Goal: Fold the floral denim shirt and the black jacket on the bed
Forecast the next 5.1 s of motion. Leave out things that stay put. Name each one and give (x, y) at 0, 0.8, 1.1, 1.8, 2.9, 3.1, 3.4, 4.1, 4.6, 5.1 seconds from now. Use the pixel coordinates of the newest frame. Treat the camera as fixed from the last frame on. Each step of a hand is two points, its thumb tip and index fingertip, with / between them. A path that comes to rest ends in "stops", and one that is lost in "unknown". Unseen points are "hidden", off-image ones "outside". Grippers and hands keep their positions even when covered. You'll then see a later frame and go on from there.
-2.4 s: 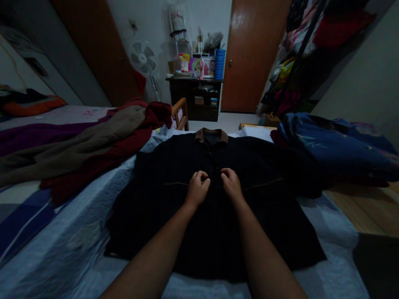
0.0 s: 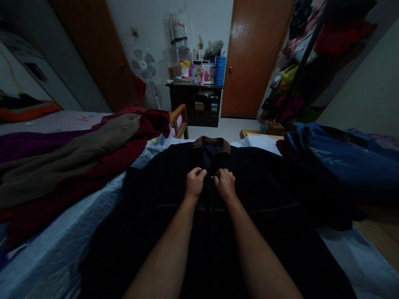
left hand: (205, 171)/(205, 174) (215, 180)/(214, 181) (214, 180)/(214, 181) (214, 180)/(214, 181) (210, 183)/(214, 180) (210, 183)/(214, 179) (210, 182)/(213, 179) (208, 172)/(206, 167) (208, 173)/(204, 163) (205, 172)/(201, 164)
right hand: (216, 177)/(216, 175) (219, 174)/(217, 173) (219, 173)/(217, 173) (219, 173)/(217, 173) (217, 179)/(218, 173) (217, 179)/(219, 173) (217, 179)/(219, 174) (218, 179)/(210, 180) (209, 167)/(211, 163) (213, 168)/(219, 158)

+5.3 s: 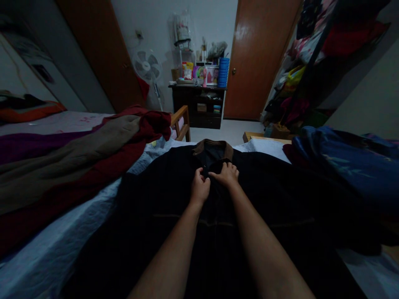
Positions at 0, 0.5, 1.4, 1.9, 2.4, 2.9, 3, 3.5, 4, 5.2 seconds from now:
left hand: (208, 178)/(204, 169) (210, 182)/(207, 169) (215, 173)/(208, 165) (213, 170)/(209, 163) (218, 169)/(220, 164) (217, 170)/(220, 166) (217, 170)/(220, 165) (217, 170)/(220, 165) (216, 173)/(221, 166) (220, 175)/(221, 167)
right hand: (211, 173)/(223, 164) (217, 172)/(222, 166) (223, 163)/(224, 166) (224, 165)/(225, 163) (227, 161)/(227, 162) (224, 161)/(222, 166) (223, 161)/(221, 166) (223, 162)/(222, 167) (218, 166)/(222, 172) (221, 162)/(225, 156)

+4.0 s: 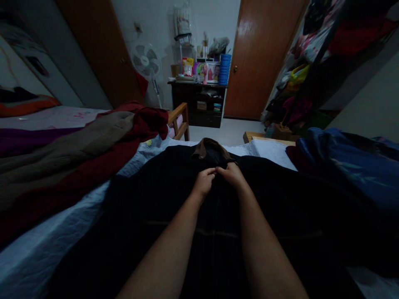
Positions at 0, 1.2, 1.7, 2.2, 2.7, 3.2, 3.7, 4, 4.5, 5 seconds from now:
black jacket with brown collar: (216, 238) (217, 237) (217, 236) (217, 236) (218, 236) (218, 231) (218, 231) (218, 241) (205, 275) outside
left hand: (214, 176)/(220, 169) (219, 178)/(220, 169) (231, 187)/(223, 172) (229, 184)/(219, 172) (227, 183)/(216, 173) (226, 182)/(214, 173) (226, 182)/(214, 173) (218, 181)/(218, 177) (211, 178)/(215, 184) (188, 213)/(186, 197)
right hand: (217, 168)/(222, 175) (221, 164)/(225, 157) (227, 156)/(233, 155) (229, 158)/(234, 150) (254, 157)/(260, 153) (280, 150)/(283, 151) (283, 167)/(287, 166) (275, 165)/(269, 157) (237, 247)/(223, 233) outside/(249, 260)

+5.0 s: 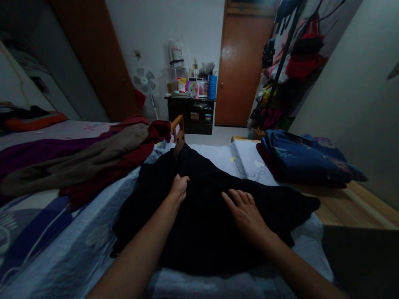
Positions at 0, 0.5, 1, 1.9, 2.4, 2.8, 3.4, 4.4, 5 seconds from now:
black jacket with brown collar: (203, 218) (199, 217) (197, 215) (198, 217) (199, 217) (198, 216) (198, 217) (192, 225) (199, 220)
left hand: (190, 180)/(188, 172) (178, 183)/(175, 178) (178, 188)/(171, 182) (178, 189)/(171, 182) (180, 190)/(172, 182) (180, 190)/(173, 183) (179, 190)/(172, 182) (188, 181)/(175, 173) (205, 176)/(197, 157)
right hand: (237, 211)/(223, 194) (231, 217)/(222, 209) (213, 201)/(213, 204) (227, 176)/(230, 185) (231, 180)/(234, 185) (229, 164)/(233, 156) (217, 180)/(218, 178) (195, 204)/(185, 197) (221, 170)/(217, 174)

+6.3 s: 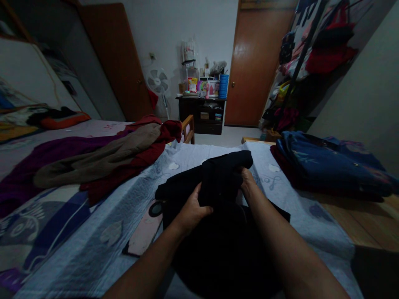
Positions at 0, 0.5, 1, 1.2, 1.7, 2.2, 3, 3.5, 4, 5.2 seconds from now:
black jacket with brown collar: (223, 220) (205, 200) (202, 202) (203, 201) (201, 196) (201, 184) (194, 182) (194, 183) (199, 179) (203, 188)
left hand: (216, 209)/(209, 180) (177, 171)/(180, 155) (175, 170)/(182, 157) (181, 168)/(184, 160) (179, 160)/(185, 154) (182, 144)/(182, 134) (201, 239)/(218, 214) (195, 212)/(210, 200) (188, 174)/(188, 166) (246, 234)/(245, 199)
right hand: (233, 164)/(231, 164) (266, 160)/(264, 151) (260, 177)/(257, 168) (264, 162)/(260, 166) (261, 160)/(261, 149) unknown

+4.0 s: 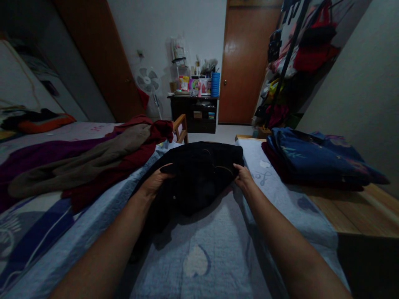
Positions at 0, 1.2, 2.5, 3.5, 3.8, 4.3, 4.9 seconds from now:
black jacket with brown collar: (190, 179) (195, 188) (206, 197) (213, 202) (211, 203) (209, 205) (217, 202)
left hand: (178, 175)/(179, 166) (238, 230)/(237, 196) (256, 252)/(262, 228) (163, 204)/(158, 197) (158, 202)/(159, 200) (148, 209)/(153, 207) (148, 207)/(150, 196)
right hand: (231, 164)/(233, 160) (245, 169)/(247, 165) unknown

